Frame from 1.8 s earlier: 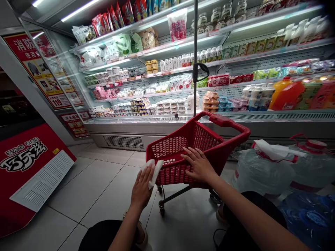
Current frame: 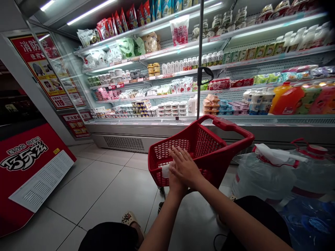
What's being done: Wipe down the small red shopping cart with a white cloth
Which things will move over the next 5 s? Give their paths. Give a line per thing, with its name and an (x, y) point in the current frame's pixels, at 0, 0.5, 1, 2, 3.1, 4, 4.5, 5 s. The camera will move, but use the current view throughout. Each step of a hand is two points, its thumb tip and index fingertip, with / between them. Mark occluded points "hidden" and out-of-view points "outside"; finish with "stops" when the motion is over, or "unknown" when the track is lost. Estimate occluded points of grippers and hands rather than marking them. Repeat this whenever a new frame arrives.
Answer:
small red shopping cart: (196, 157) (197, 157) (197, 158) (193, 158) (193, 158) (192, 159) (190, 159) (189, 159)
white cloth: (167, 170) (170, 172) (172, 171) (218, 150) (197, 160) (237, 142) (236, 145) (207, 159)
left hand: (185, 172)/(185, 158) (163, 179)/(159, 160) (162, 179)/(160, 161) (163, 177)/(161, 161) (190, 177)/(189, 160) (185, 180)/(188, 163) stops
right hand: (171, 167)/(169, 151) (174, 179)/(168, 159) (181, 169)/(169, 164) (220, 156)/(213, 145) (201, 166)/(191, 157) (238, 148)/(231, 135) (238, 150)/(231, 138) (212, 164)/(202, 153)

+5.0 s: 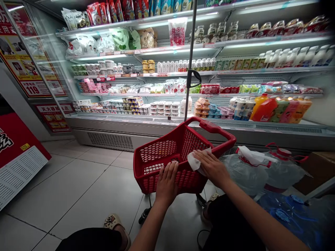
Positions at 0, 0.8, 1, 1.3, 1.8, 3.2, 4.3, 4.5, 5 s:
white cloth: (197, 159) (203, 157) (188, 163) (182, 165) (185, 167) (178, 167) (192, 161) (172, 171) (194, 160)
left hand: (174, 181)/(178, 164) (177, 183)/(181, 165) (180, 183)/(180, 166) (179, 184)/(179, 168) (177, 184)/(180, 168) (170, 184)/(171, 167) stops
right hand: (202, 163)/(193, 153) (209, 158)/(201, 147) (193, 166)/(185, 155) (187, 170)/(178, 160) (191, 171)/(182, 162) (184, 172)/(176, 161) (195, 169)/(189, 156) (175, 180)/(168, 169) (197, 168)/(190, 155)

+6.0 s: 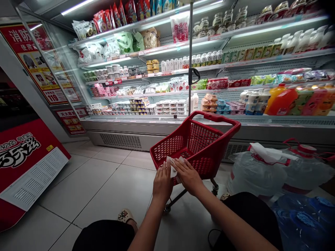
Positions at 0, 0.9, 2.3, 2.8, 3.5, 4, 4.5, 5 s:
small red shopping cart: (192, 149) (193, 149) (186, 148) (182, 147) (180, 148) (182, 149) (184, 147) (185, 149)
white cloth: (174, 166) (195, 159) (194, 152) (186, 171) (193, 168) (196, 167) (191, 169) (210, 164)
left hand: (168, 177)/(169, 160) (167, 178)/(169, 161) (176, 177)/(176, 161) (184, 181)/(178, 164) (179, 179)/(178, 167) (183, 184)/(182, 165) (190, 192)/(191, 169) (183, 176)/(182, 160)
right hand: (179, 172)/(170, 162) (199, 165)/(191, 154) (196, 157)/(191, 147) (188, 179)/(180, 167) (195, 177)/(191, 164) (201, 176)/(193, 164) (187, 181)/(184, 168) (209, 173)/(207, 161)

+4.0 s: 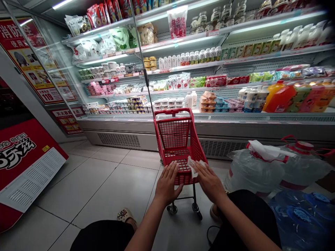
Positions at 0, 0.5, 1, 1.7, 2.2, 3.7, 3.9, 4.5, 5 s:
small red shopping cart: (180, 148) (181, 147) (183, 148) (181, 148) (179, 150) (175, 154) (176, 154) (177, 153) (174, 155)
white cloth: (194, 166) (189, 168) (208, 163) (204, 165) (196, 165) (210, 160) (198, 158) (206, 158) (209, 161)
left hand: (181, 183)/(180, 165) (189, 191)/(189, 169) (181, 175)/(180, 160) (177, 174)/(177, 160) (190, 180)/(187, 164) (182, 167)/(180, 152) (185, 168)/(183, 153) (185, 168)/(185, 153) (180, 169)/(182, 156)
right hand: (199, 175)/(191, 164) (185, 180)/(182, 167) (207, 172)/(206, 160) (210, 173)/(205, 161) (197, 176)/(192, 163) (207, 169)/(205, 156) (194, 166)/(191, 154) (200, 165)/(197, 154) (209, 172)/(207, 159)

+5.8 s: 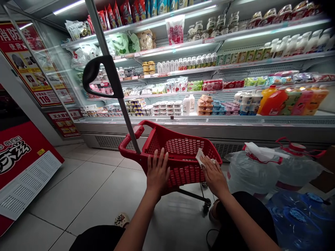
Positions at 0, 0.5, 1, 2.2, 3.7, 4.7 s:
white cloth: (204, 159) (181, 160) (192, 159) (184, 160) (189, 161) (181, 160)
left hand: (171, 167)/(171, 153) (170, 169)/(172, 154) (173, 171)/(175, 155) (160, 169)/(164, 152) (162, 172)/(169, 156) (166, 170)/(171, 155)
right hand: (203, 168)/(201, 156) (178, 168)/(173, 156) (189, 167)/(185, 155) (184, 169)/(179, 158) (189, 171)/(183, 158) (180, 169)/(174, 158)

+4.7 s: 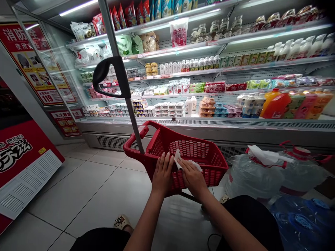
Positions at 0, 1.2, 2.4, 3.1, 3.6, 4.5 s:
small red shopping cart: (178, 158) (168, 159) (172, 156) (176, 162) (176, 158) (176, 156)
white cloth: (184, 162) (187, 171) (175, 180) (206, 181) (185, 179) (199, 177)
left hand: (169, 172)/(174, 157) (168, 175)/(169, 157) (170, 169)/(167, 158) (176, 175)/(168, 161) (166, 167)/(165, 155) (182, 185)/(176, 162)
right hand: (183, 172)/(177, 160) (191, 183)/(185, 170) (183, 193)/(173, 177) (215, 191)/(205, 177) (195, 189)/(184, 178) (203, 189)/(199, 176)

